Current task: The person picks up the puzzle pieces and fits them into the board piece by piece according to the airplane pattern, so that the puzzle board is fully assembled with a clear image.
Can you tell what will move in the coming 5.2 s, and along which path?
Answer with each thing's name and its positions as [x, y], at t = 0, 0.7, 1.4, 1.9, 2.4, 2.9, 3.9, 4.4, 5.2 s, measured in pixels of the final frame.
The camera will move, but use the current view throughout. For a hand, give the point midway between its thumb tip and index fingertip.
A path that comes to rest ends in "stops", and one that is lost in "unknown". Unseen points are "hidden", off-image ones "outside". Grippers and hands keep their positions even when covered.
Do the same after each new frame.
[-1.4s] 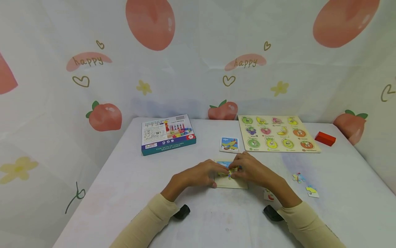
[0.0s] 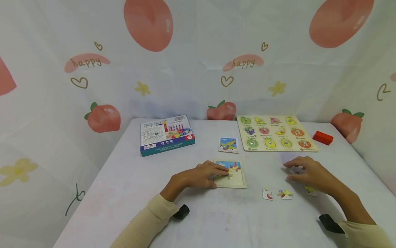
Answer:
blue sky puzzle piece: hidden [298, 177] [297, 176] [296, 175] [283, 172] [259, 169] [236, 172] stops
right hand: [284, 175] [297, 178] [299, 178] [299, 178] [285, 174] [260, 170] [238, 175] stops

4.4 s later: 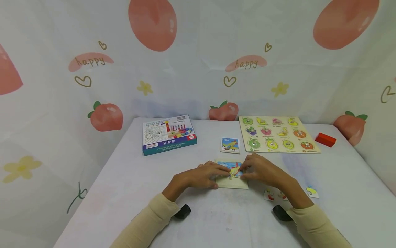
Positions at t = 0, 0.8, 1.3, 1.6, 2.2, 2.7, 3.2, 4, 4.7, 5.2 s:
white puzzle piece with red airplane nose: [270, 196] [270, 196] [270, 196] [270, 196] [270, 196] [270, 196] [270, 196] [269, 195] [255, 186] [237, 181]
right hand: [239, 177] [239, 176] [239, 176] [239, 175] [243, 176] [257, 188] [269, 200] [269, 201] [257, 190] [238, 185]

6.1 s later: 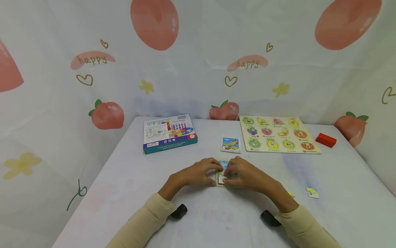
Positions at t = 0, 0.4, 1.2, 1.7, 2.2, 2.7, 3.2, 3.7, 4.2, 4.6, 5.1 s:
right hand: [224, 183] [224, 184] [223, 183] [224, 183] [225, 183] [226, 183] [226, 183] [241, 180] [270, 191] [285, 197] [288, 199]

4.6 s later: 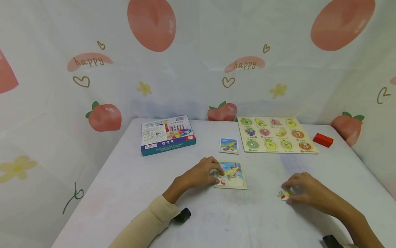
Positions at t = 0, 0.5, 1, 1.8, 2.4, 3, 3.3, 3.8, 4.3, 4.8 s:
white, yellow and red puzzle piece: [285, 195] [286, 195] [286, 195] [277, 190] [251, 181] [234, 180] [230, 180] stops
right hand: [283, 198] [287, 199] [287, 200] [280, 195] [253, 185] [236, 183] [232, 184] stops

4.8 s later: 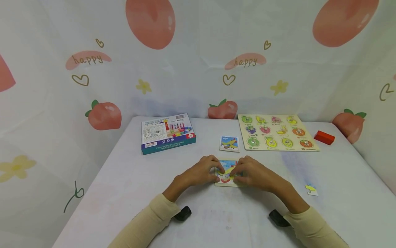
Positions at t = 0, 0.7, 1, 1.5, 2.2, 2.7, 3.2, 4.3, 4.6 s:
puzzle piece with yellow wing tip: [312, 190] [312, 190] [312, 190] [312, 190] [312, 190] [312, 190] [311, 189] [284, 180] [266, 179]
right hand: [231, 182] [233, 180] [240, 177] [268, 180] [306, 188] [315, 191] [314, 193] [286, 185] [268, 184]

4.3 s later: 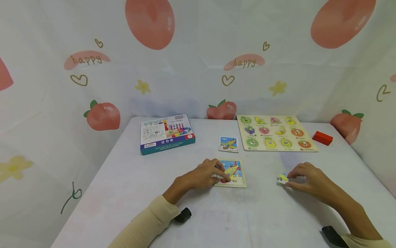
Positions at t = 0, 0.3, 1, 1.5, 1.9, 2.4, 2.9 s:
puzzle piece with yellow wing tip: [283, 180] [265, 179] [242, 178] [238, 180] stops
right hand: [285, 185] [267, 184] [245, 183] [240, 183] stops

